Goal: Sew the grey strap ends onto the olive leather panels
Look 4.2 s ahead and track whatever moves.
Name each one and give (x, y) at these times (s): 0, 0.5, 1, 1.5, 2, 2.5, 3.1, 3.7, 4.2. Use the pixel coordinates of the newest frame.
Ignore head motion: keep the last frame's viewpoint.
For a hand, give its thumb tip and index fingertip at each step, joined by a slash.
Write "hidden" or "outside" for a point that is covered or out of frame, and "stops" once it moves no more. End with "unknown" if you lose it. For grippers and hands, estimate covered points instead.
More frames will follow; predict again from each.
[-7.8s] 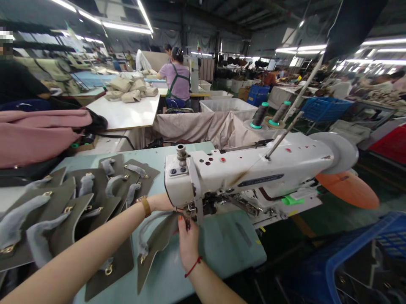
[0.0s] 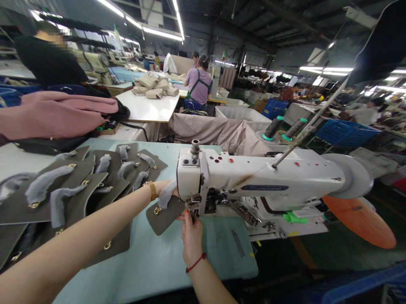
olive leather panel with grey strap: hidden hidden (171, 215) (179, 219) (178, 218) (178, 212) (179, 212) (181, 218) (184, 222)
small dark thread snips: hidden (195, 224) (198, 227) (199, 227) (198, 228) (197, 224) (198, 225) (207, 224) (214, 218)

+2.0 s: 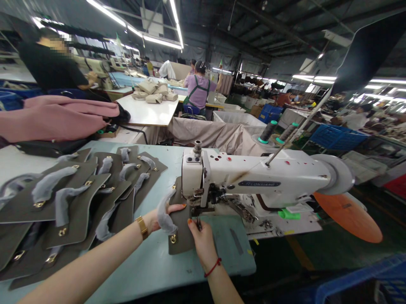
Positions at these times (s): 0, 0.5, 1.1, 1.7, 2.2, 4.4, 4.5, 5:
olive leather panel with grey strap: (180, 215) (180, 210) (180, 210) (182, 215) (185, 218) (179, 199) (179, 199) (180, 203)
small dark thread snips: (199, 225) (198, 221) (198, 222) (207, 220) (214, 215) (199, 218) (199, 218) (198, 221)
right hand: (190, 220)/(188, 229) (189, 216)/(188, 225) (190, 217)/(188, 226) (198, 218)/(199, 227) (204, 213)/(205, 220) (190, 211)/(189, 218) (190, 211)/(190, 219) (190, 217)/(191, 229)

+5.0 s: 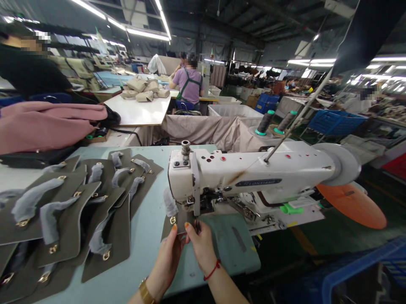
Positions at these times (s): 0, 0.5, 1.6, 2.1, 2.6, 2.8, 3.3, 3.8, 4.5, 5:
olive leather panel with grey strap: (175, 208) (173, 208) (171, 201) (169, 197) (159, 210) (160, 213) (161, 214) (149, 224) (150, 232) (151, 230)
small dark thread snips: (197, 225) (198, 224) (203, 244) (203, 245) (204, 246) (203, 246) (200, 234) (195, 219) (197, 221) (197, 221)
left hand: (179, 228)/(187, 228) (182, 223)/(180, 244) (183, 214)/(179, 227) (182, 208)/(180, 220) (185, 214)/(182, 209) (187, 215)/(187, 214) (161, 223)/(165, 209) (170, 226)/(180, 208) (177, 231)/(183, 211) (177, 226)/(182, 208)
right hand: (187, 222)/(189, 235) (190, 219)/(190, 236) (195, 239)/(195, 251) (194, 240)/(194, 251) (195, 241)/(194, 252) (195, 241)/(194, 252) (193, 226)/(187, 234) (188, 214)/(184, 224) stops

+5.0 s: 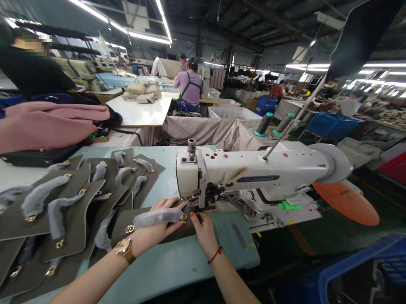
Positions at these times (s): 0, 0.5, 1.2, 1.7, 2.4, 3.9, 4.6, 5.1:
olive leather panel with grey strap: (156, 224) (156, 220) (157, 212) (157, 204) (164, 205) (155, 213) (162, 220) (168, 226)
small dark thread snips: (200, 217) (200, 230) (200, 221) (200, 225) (199, 230) (198, 242) (201, 241) (204, 229)
left hand: (181, 221)/(185, 203) (181, 220)/(185, 207) (185, 210)/(186, 206) (181, 201)/(180, 196) (175, 210)/(177, 206) (187, 203)/(183, 217) unknown
right hand: (193, 212)/(189, 221) (193, 223)/(188, 235) (192, 215)/(191, 228) (191, 207)/(187, 218) (191, 225)/(186, 236) (191, 241)/(187, 252) (193, 236)/(193, 252) (197, 222)/(193, 236)

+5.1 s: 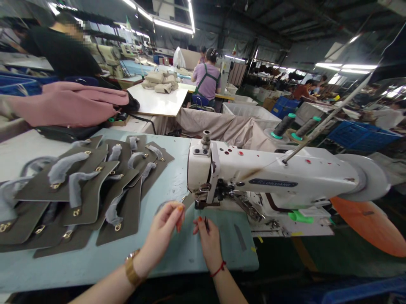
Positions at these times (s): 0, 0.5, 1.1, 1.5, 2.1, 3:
olive leather panel with grey strap: (173, 215) (163, 234) (169, 239) (175, 245) (179, 251) (190, 249)
small dark thread snips: (207, 225) (192, 211) (195, 212) (199, 215) (199, 213) (203, 213)
left hand: (184, 207)/(187, 209) (192, 199)/(197, 191) (195, 201)/(199, 193) (196, 201)/(201, 194) (197, 202)/(198, 201) (192, 197)/(193, 201)
right hand: (200, 217)/(195, 230) (187, 207)/(186, 218) (190, 208)/(188, 219) (192, 209)/(191, 219) (193, 210)/(189, 217) (195, 209)/(193, 217)

